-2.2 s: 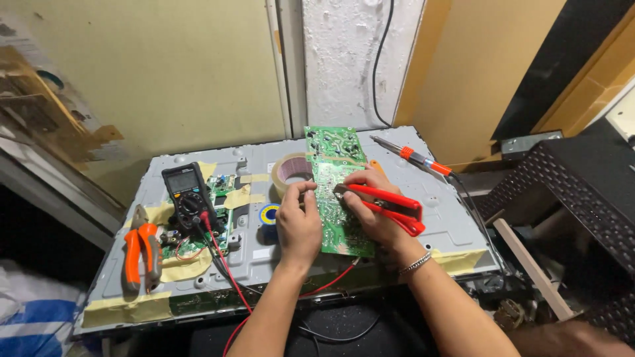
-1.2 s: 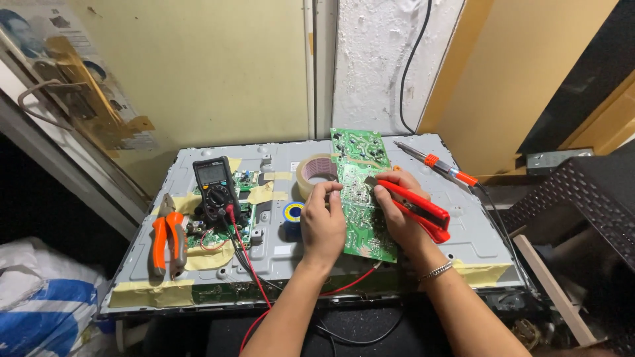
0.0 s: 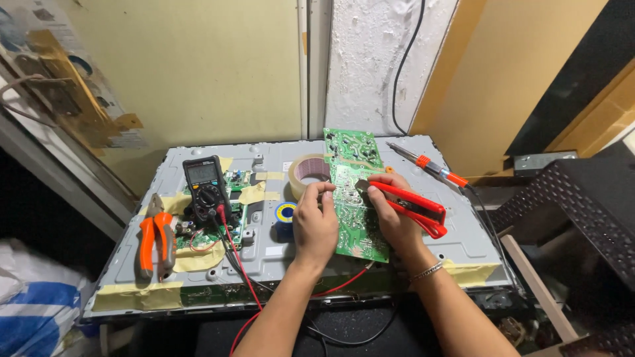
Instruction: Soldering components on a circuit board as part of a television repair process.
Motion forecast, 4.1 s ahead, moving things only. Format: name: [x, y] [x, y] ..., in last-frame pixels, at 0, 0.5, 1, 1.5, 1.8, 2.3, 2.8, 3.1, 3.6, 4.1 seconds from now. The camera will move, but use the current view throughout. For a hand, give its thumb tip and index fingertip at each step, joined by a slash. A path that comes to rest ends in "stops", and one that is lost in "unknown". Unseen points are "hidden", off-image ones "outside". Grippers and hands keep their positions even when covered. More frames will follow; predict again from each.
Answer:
red utility knife: [407, 203] [424, 206] [430, 197] [425, 197] [425, 197] [424, 198] [424, 196] [429, 199] [414, 201] [413, 200]
right hand: [370, 187]/[370, 179] [394, 175]/[394, 169] [397, 178]/[394, 173] [392, 183]/[389, 176] [392, 182]/[388, 175] [392, 183]/[387, 174] [391, 183]/[388, 174] [398, 176]/[395, 168] [385, 177]/[387, 168] [380, 177]/[383, 166]

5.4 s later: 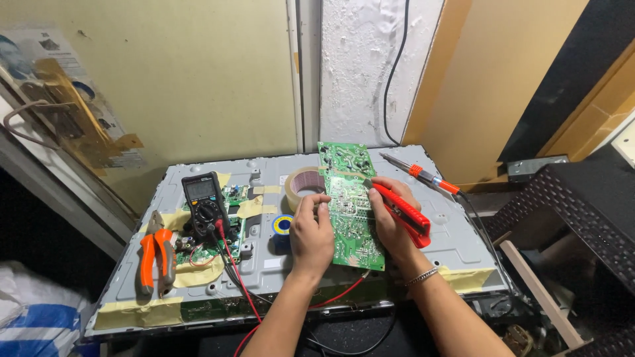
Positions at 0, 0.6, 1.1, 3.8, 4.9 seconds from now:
red utility knife: [402, 209] [401, 208] [403, 207] [410, 210] [414, 217]
right hand: [374, 188]/[373, 180] [373, 188]/[372, 178] [372, 188]/[373, 178] [420, 225]/[426, 222] [431, 232]/[428, 232]

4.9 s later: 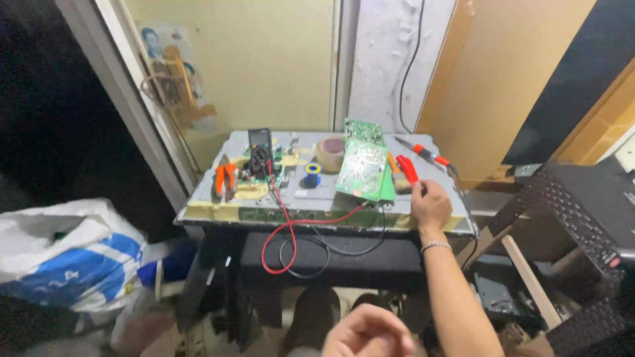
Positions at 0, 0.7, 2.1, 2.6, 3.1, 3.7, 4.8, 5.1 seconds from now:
red utility knife: [409, 172] [403, 152] stops
left hand: [375, 312]/[384, 316] [278, 186]/[275, 174] [360, 150]/[359, 153] [357, 150]/[357, 153] [359, 152]/[359, 154] [357, 150]/[359, 156] [354, 148]/[353, 146] [352, 146]/[352, 144]
right hand: [419, 182]/[419, 185] [432, 160]/[448, 140] [366, 154]/[367, 160] [365, 151]/[364, 151] stops

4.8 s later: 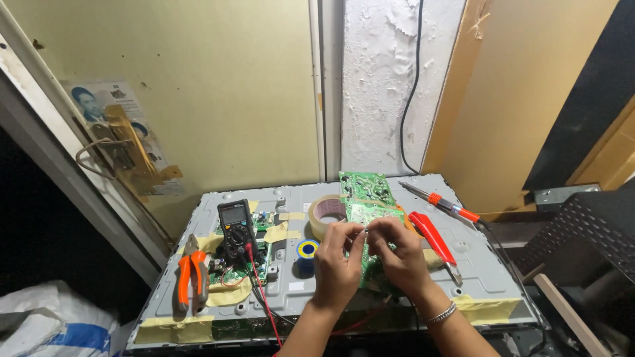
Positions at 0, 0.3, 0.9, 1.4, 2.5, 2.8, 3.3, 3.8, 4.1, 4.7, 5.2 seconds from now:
orange soldering iron: [442, 202] [442, 202] [442, 202] [439, 201] [452, 184] [446, 190] [440, 194] [433, 203] [428, 206] [434, 232] [434, 252]
left hand: [362, 234]/[361, 231] [360, 234]/[360, 229] [357, 229]/[358, 233] [335, 219]/[337, 222] [339, 222]/[342, 222] [338, 224]/[340, 224] [339, 227]/[340, 226] [342, 230]/[348, 223] [345, 232]/[349, 228] [349, 238]/[354, 229] [349, 241]/[343, 236]
right hand: [372, 234]/[369, 232] [373, 234]/[369, 231] [375, 229]/[373, 225] [491, 206]/[469, 215] [475, 201]/[466, 190] [469, 198]/[461, 193] [464, 199]/[453, 195] [456, 214]/[443, 204] [451, 217]/[438, 205] [449, 234]/[446, 226] [455, 243]/[443, 245]

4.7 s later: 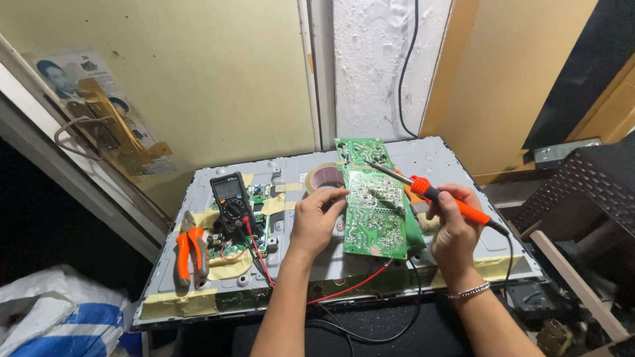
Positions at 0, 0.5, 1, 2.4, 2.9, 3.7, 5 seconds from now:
orange soldering iron: [430, 191] [429, 210] [425, 213] [424, 219] [427, 217] [424, 218] [421, 221]
left hand: [344, 202]/[349, 193] [344, 205]/[338, 200] [347, 207]/[343, 205] [349, 210]/[340, 213] stops
right hand: [445, 191]/[442, 184] [451, 200]/[439, 204] [440, 201]/[432, 208] [440, 208]/[432, 213] [445, 208]/[436, 214] [441, 212]/[431, 214] [441, 212]/[431, 216]

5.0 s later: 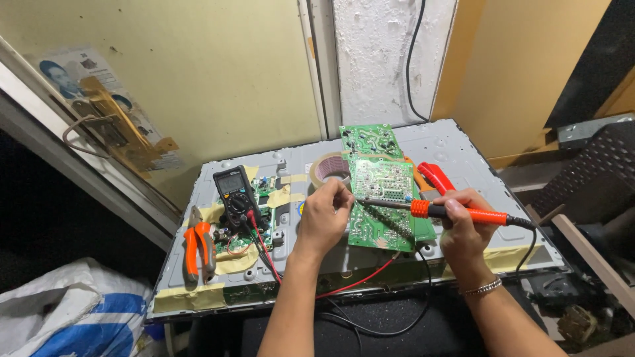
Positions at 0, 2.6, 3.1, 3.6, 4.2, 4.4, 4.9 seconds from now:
orange soldering iron: [431, 210] [417, 177] [391, 179] [385, 180] [383, 179] [384, 179] [388, 176]
right hand: [452, 200]/[441, 204] [390, 215]/[403, 177] [370, 226]/[379, 177] [369, 225]/[373, 179] [369, 226]/[373, 180] [369, 226]/[372, 180] [370, 223]/[377, 175]

